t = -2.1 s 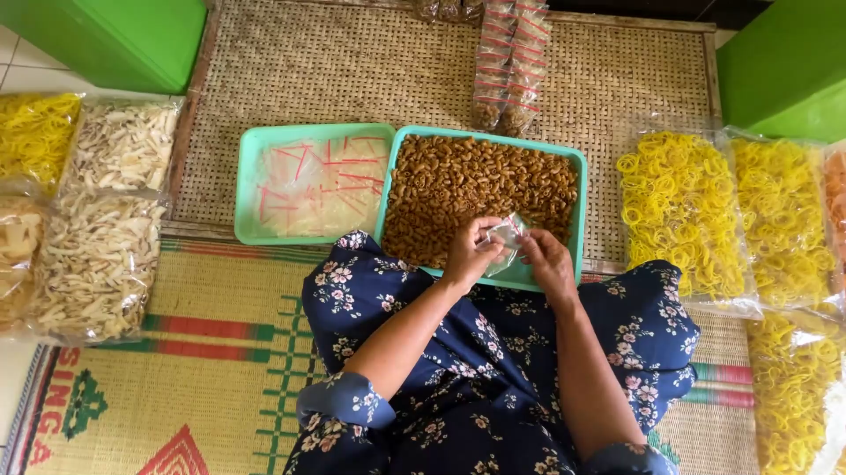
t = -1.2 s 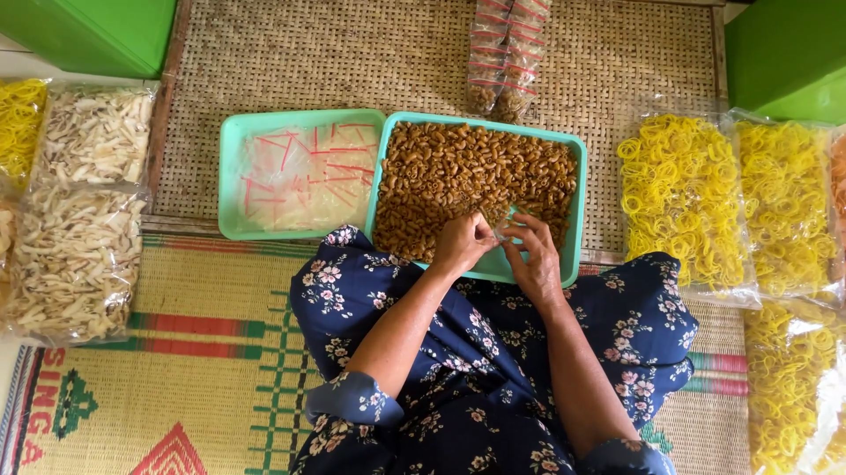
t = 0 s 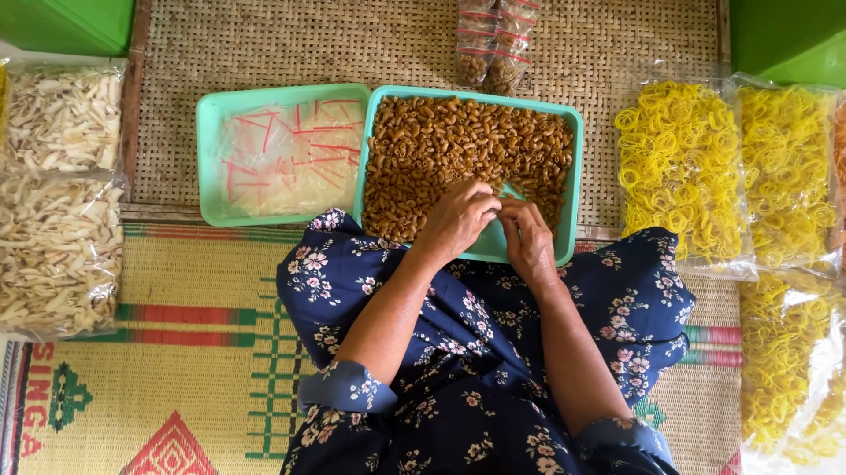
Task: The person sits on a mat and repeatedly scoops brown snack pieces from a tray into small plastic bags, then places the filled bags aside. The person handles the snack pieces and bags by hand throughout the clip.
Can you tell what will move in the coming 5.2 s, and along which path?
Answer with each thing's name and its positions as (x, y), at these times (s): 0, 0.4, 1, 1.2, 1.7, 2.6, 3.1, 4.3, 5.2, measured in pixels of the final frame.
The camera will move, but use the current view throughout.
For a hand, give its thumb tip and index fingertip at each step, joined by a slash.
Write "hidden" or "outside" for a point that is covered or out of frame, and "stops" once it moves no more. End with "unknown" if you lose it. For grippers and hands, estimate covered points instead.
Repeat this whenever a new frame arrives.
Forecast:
small clear plastic zip bag: (500, 207) (505, 212) (498, 201) (495, 195) (473, 169) (478, 176) stops
left hand: (490, 212)/(496, 206) (498, 228)/(493, 230) (471, 208)/(487, 211) (467, 197)/(485, 201) (452, 173)/(466, 174) (466, 183)/(467, 186) (468, 190)/(474, 196) (467, 180)/(465, 190) (467, 188)/(471, 193)
right hand: (501, 214)/(497, 213) (509, 210)/(502, 209) (504, 214)/(494, 218) (518, 207)/(505, 184) (498, 240)/(518, 196) (497, 215)/(495, 202) (481, 181)/(474, 164) (471, 218)/(486, 178) (478, 179)/(469, 164)

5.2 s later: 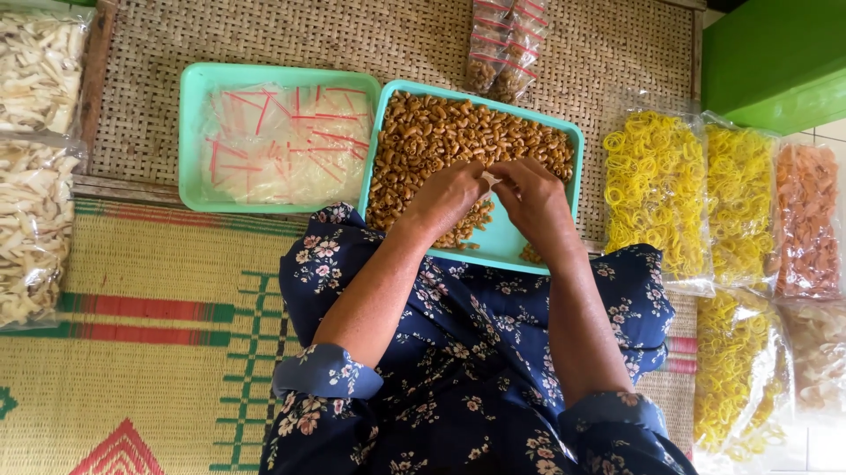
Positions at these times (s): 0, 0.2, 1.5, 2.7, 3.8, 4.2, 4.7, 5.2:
right hand: (497, 184)/(491, 168) (493, 185)/(484, 160) (477, 211)/(487, 195) (504, 207)/(511, 173) (480, 209)/(485, 197) (507, 192)/(507, 182) (506, 192)/(512, 167) (472, 225)/(495, 180)

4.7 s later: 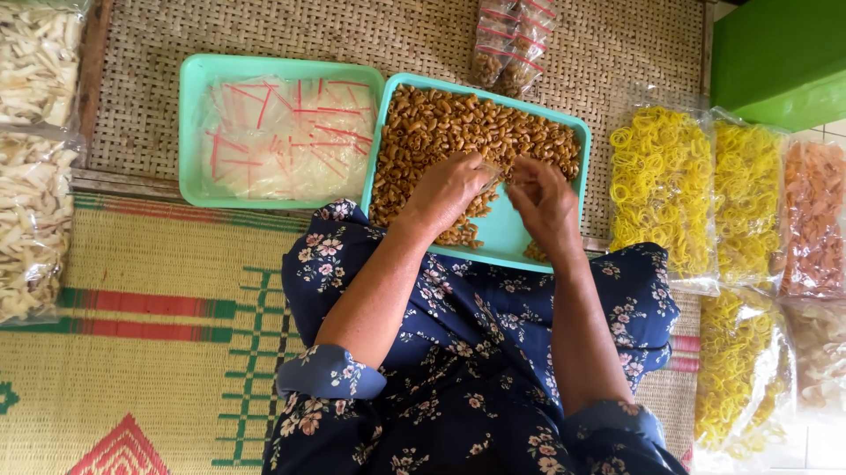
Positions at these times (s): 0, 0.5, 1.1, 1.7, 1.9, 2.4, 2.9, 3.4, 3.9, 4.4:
right hand: (512, 189)/(519, 164) (476, 222)/(500, 177) (481, 204)/(488, 185) (512, 182)/(510, 168) (497, 174)/(489, 152) (520, 174)/(523, 150) (479, 224)/(498, 181) (486, 205)/(488, 191) (516, 182)/(514, 167) (499, 225)/(516, 189)

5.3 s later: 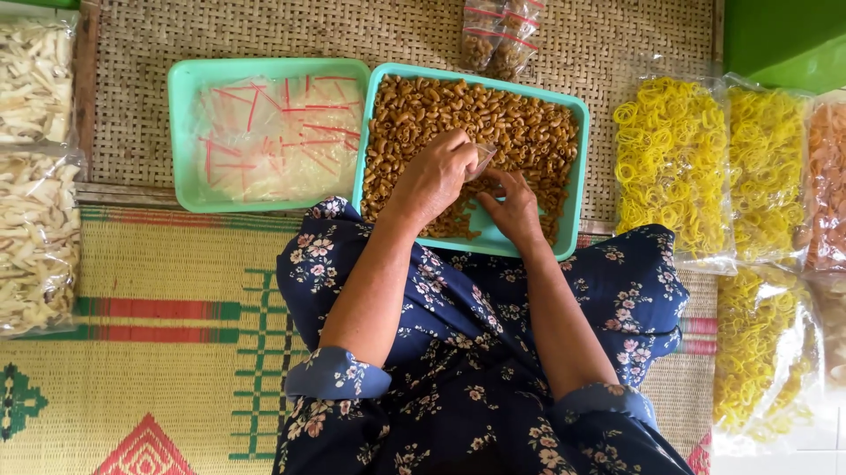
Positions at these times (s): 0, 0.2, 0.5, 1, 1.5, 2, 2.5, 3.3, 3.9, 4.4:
right hand: (478, 198)/(486, 172) (488, 194)/(491, 178) (504, 184)/(504, 172) (504, 190)/(508, 155) (474, 207)/(489, 163) (480, 193)/(487, 172) (510, 168)/(504, 157) (486, 223)/(504, 182) (480, 192)/(486, 171) (502, 179)/(498, 168)

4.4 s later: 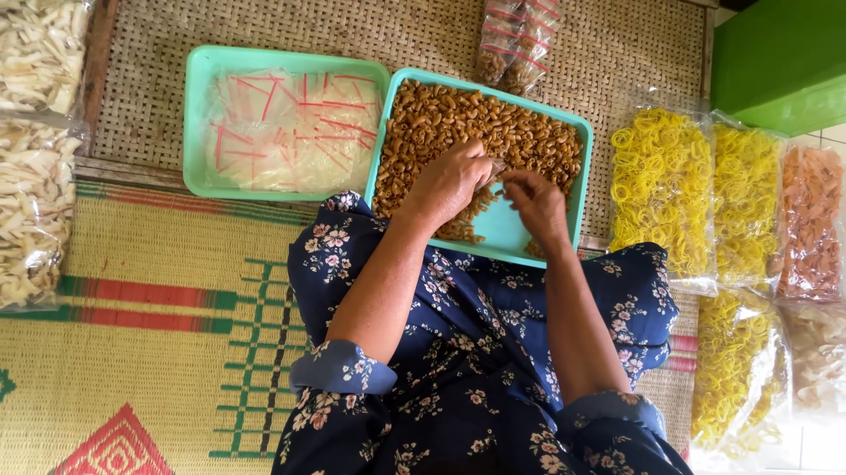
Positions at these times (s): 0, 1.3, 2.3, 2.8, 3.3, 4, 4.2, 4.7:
right hand: (507, 188)/(505, 177) (484, 202)/(496, 178) (509, 180)/(511, 149) (477, 214)/(497, 171) (488, 200)/(492, 183) (494, 167)/(488, 149) (507, 184)/(510, 158) (477, 211)/(496, 172)

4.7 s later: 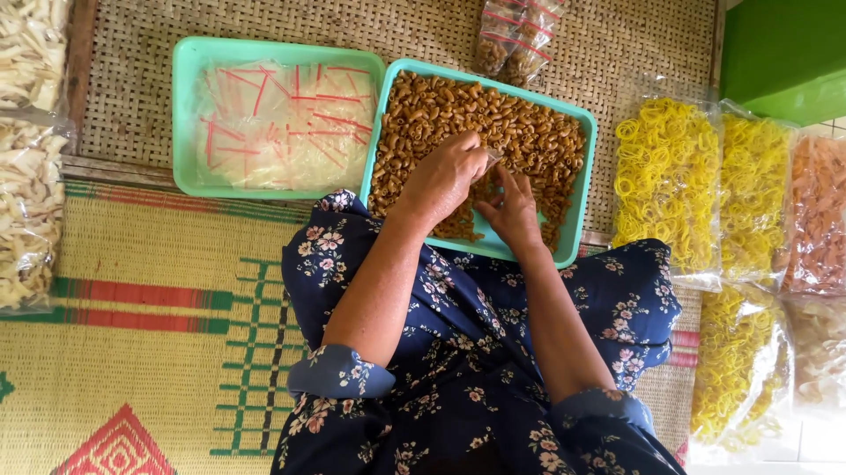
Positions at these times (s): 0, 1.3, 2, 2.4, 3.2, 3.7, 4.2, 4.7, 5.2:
right hand: (479, 206)/(499, 166) (495, 164)/(489, 139) (473, 203)/(497, 162) (484, 192)/(496, 175) (503, 166)/(500, 147) (499, 221)/(517, 182) (483, 191)/(499, 161) (506, 187)/(504, 176) (503, 171)/(502, 140)

